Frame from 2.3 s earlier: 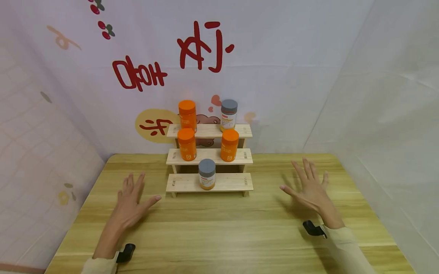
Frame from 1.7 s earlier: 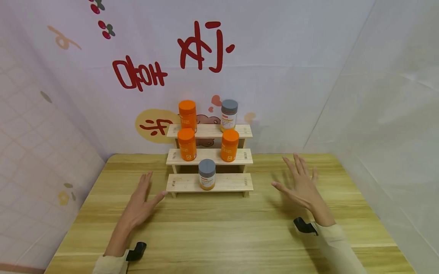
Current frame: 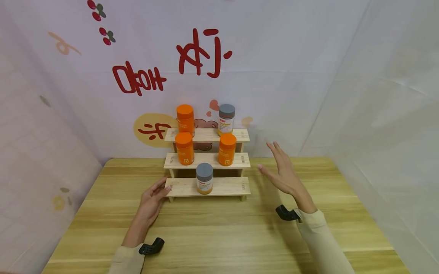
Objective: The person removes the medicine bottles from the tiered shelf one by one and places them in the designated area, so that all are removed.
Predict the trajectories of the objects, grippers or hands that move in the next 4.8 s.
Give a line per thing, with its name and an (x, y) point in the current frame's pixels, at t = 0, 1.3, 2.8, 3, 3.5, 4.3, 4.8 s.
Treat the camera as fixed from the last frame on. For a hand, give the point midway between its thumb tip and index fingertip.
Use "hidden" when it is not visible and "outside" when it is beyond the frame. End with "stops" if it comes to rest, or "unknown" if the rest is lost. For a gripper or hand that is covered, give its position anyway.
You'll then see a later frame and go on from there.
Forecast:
white medicine bottle with gray cap: (226, 120) (226, 120) (226, 121) (226, 121) (228, 120) (241, 122) (252, 125)
right hand: (263, 155) (249, 132) (226, 118) (225, 119) (226, 119) (239, 118) (250, 122)

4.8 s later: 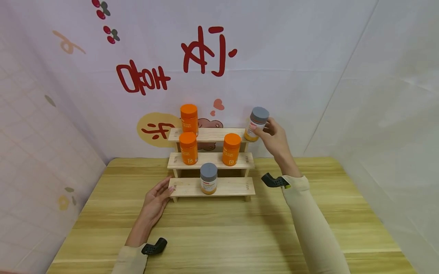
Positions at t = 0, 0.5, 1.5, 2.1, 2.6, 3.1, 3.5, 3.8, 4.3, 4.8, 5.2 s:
white medicine bottle with gray cap: (257, 124) (267, 130) (274, 150) (275, 157) (275, 161) stops
right hand: (254, 122) (266, 127) (273, 148) (275, 156) (276, 159) (275, 162) (275, 162) (278, 157) (280, 152) (277, 148) (267, 148)

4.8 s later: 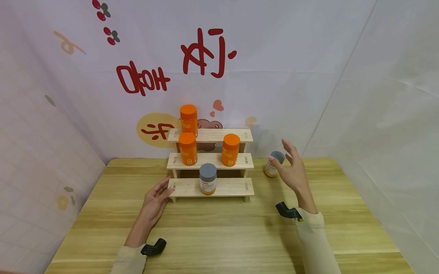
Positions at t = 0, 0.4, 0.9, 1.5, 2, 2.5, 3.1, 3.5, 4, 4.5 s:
right hand: (276, 149) (266, 149) (250, 144) (231, 133) (216, 124) (204, 116) (195, 112) (188, 115) stops

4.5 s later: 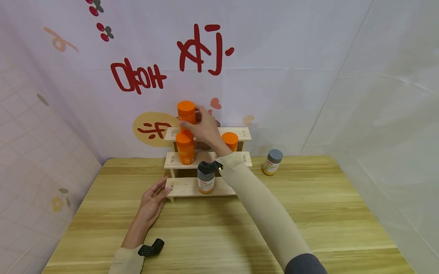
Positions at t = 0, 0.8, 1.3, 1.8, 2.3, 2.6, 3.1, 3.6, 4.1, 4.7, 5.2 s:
orange medicine bottle: (187, 117) (198, 115) (206, 117) (216, 120) (231, 122) (238, 124) (249, 129) (262, 134) (274, 138) (288, 143) (297, 145)
right hand: (185, 114) (195, 110) (202, 112) (213, 116) (228, 120) (235, 122) (248, 126) (262, 131) (275, 136) (289, 141) (299, 142)

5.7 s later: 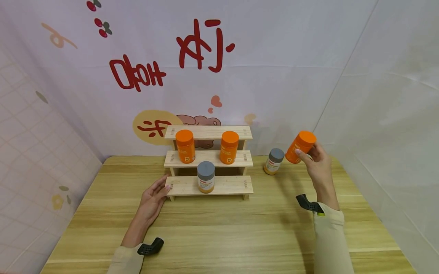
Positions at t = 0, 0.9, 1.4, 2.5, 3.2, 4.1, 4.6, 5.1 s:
orange medicine bottle: (300, 147) (301, 155) (298, 159) (293, 163) stops
right hand: (302, 144) (303, 151) (300, 156) (294, 162) (301, 153) (288, 145) (270, 148) (258, 150)

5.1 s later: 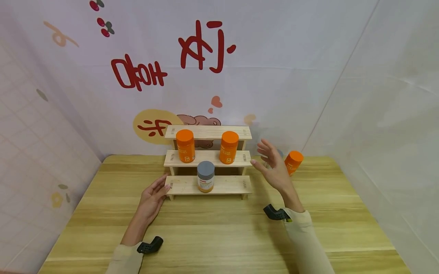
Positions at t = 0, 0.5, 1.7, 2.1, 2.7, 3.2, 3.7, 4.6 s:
orange medicine bottle: (228, 148) (228, 148) (229, 147) (229, 147) (230, 148) (238, 152) (248, 156) (272, 162)
right hand: (257, 150) (246, 150) (226, 146) (225, 147) (227, 148) (234, 152) (245, 156) (270, 162)

